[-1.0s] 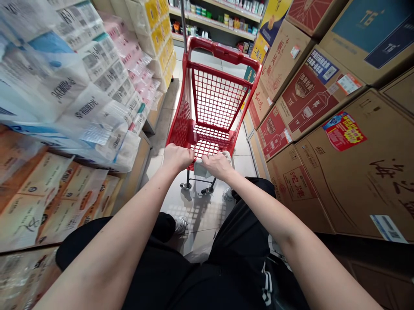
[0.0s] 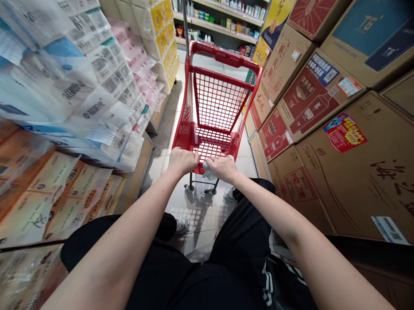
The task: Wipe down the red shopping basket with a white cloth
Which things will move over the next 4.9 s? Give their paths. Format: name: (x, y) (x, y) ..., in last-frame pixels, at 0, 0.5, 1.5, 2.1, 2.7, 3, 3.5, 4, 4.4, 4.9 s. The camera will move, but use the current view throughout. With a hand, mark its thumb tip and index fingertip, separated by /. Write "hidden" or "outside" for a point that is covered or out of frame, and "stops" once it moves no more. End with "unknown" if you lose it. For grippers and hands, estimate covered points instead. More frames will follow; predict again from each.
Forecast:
red wheeled shopping basket: (212, 115) (212, 115) (211, 113) (212, 113) (208, 114) (210, 111) (198, 107) (184, 108) (180, 109) (178, 109)
white cloth: (210, 171) (212, 168) (210, 167) (208, 168) (198, 168) (209, 165) (216, 160) (207, 158) (209, 159) (203, 162)
left hand: (194, 156)/(191, 161) (196, 154)/(191, 161) (195, 151)/(189, 158) (195, 151)/(190, 158) (190, 153)/(187, 157) (200, 152)/(196, 157) (212, 151)/(202, 159) (206, 147)/(198, 159) (202, 154)/(191, 163) (197, 152)/(187, 162)
right hand: (214, 164)/(212, 164) (212, 168)/(214, 159) (210, 169)/(216, 163) (211, 155)/(216, 162) (202, 154)/(207, 162) (209, 151)/(215, 159) (215, 146)/(219, 153) (207, 152)/(210, 150) (206, 144)/(210, 151) (204, 161)/(205, 154)

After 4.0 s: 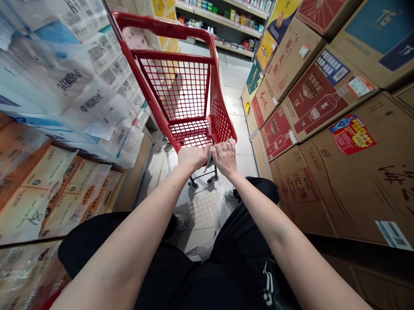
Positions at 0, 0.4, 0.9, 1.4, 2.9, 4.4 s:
left hand: (211, 145)/(201, 157) (206, 152)/(194, 160) (201, 150)/(190, 159) (206, 151)/(193, 159) (197, 150)/(189, 158) (199, 153)/(194, 160)
right hand: (212, 150)/(214, 148) (210, 142)/(214, 149) (207, 159)/(208, 152) (212, 159)/(211, 152) (215, 159)/(211, 152) (211, 164)/(214, 155)

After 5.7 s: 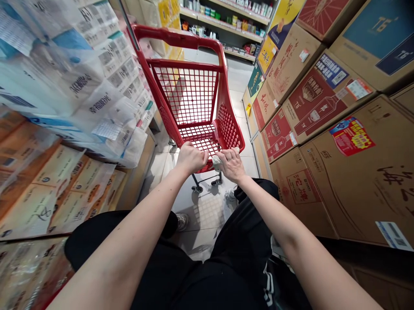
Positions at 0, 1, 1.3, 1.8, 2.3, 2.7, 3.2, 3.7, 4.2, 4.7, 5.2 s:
white cloth: (217, 162) (230, 160) (221, 159) (221, 158) (219, 159) (213, 164) (225, 162) (210, 163) (226, 160) (219, 165) (217, 165)
left hand: (207, 153)/(201, 159) (211, 153)/(204, 160) (211, 151)/(205, 159) (210, 151)/(202, 158) (205, 145)/(199, 153) (206, 146)/(201, 156) (208, 147)/(202, 156) (207, 146)/(202, 155) (212, 149)/(206, 158) stops
right hand: (217, 164)/(216, 154) (230, 151)/(231, 153) (222, 148)/(225, 156) (222, 147)/(224, 156) (218, 150)/(220, 156) (211, 155)/(217, 164) (225, 159)/(229, 159) (212, 158)/(215, 161) (229, 154)/(231, 158) (219, 155)/(221, 163) (217, 158)/(221, 165)

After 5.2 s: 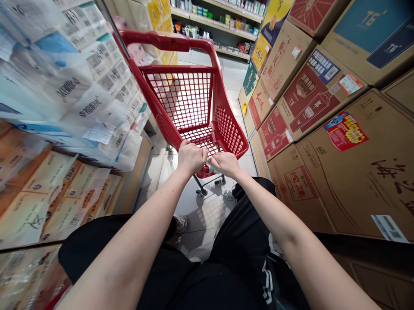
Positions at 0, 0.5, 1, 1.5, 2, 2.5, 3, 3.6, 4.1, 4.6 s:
white cloth: (212, 165) (214, 166) (214, 167) (210, 170) (211, 169) (227, 164) (223, 159) (208, 165) (219, 158) (201, 164)
left hand: (206, 149)/(202, 159) (207, 151)/(203, 159) (206, 150)/(202, 159) (205, 150)/(202, 158) (204, 149)/(200, 158) (211, 148)/(206, 158) (209, 143)/(205, 153) (200, 143)/(196, 152) stops
right hand: (211, 158)/(216, 165) (214, 164)/(217, 165) (219, 173)/(213, 163) (210, 166)/(214, 163) (211, 165)/(213, 162) (230, 156)/(231, 158) (222, 146)/(225, 153) (206, 154)/(211, 157) (222, 151)/(224, 154) (201, 160)/(205, 160)

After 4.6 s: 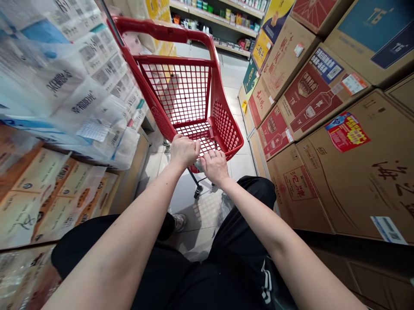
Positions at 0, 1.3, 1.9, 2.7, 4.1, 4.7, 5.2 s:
red wheeled shopping basket: (189, 105) (190, 109) (185, 109) (188, 107) (181, 114) (182, 113) (180, 109)
white cloth: (201, 164) (224, 161) (231, 158) (233, 157) (241, 158) (241, 168) (239, 159)
left hand: (199, 142)/(196, 153) (212, 149)/(207, 156) (221, 153)/(214, 159) (213, 142)/(201, 149) (227, 150)/(218, 155) (227, 148)/(219, 152) (225, 144)/(216, 148)
right hand: (200, 160)/(205, 159) (225, 146)/(225, 153) (229, 143)/(231, 150) (233, 148)/(234, 155) (243, 144)/(245, 154) (239, 163)/(240, 165) (238, 161)/(240, 164)

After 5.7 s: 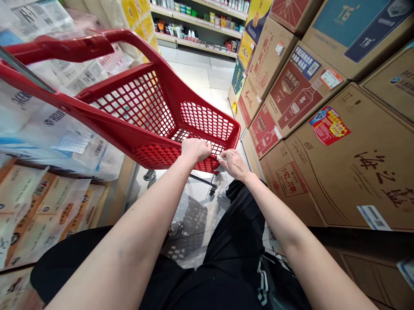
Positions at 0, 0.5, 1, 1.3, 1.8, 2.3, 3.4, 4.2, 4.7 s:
red wheeled shopping basket: (158, 112) (158, 110) (158, 112) (157, 116) (155, 115) (146, 122) (142, 126) (144, 133) (141, 132)
white cloth: (222, 163) (221, 155) (219, 160) (215, 163) (220, 161) (223, 162) (221, 161) (221, 163) (201, 164)
left hand: (209, 144)/(202, 148) (206, 139)/(195, 145) (210, 149)/(194, 151) (211, 152)/(193, 153) (215, 151)/(198, 154) (207, 155)/(194, 158) (206, 154)/(191, 158) (187, 154)/(171, 161) (166, 147)/(155, 156)
right hand: (219, 160)/(220, 158) (222, 144)/(222, 152) (220, 150)/(220, 155) (213, 155)/(216, 157) (220, 150)/(222, 155) (222, 150)/(224, 157) (222, 155)/(220, 153) (223, 163)/(221, 159) (202, 160)/(205, 160)

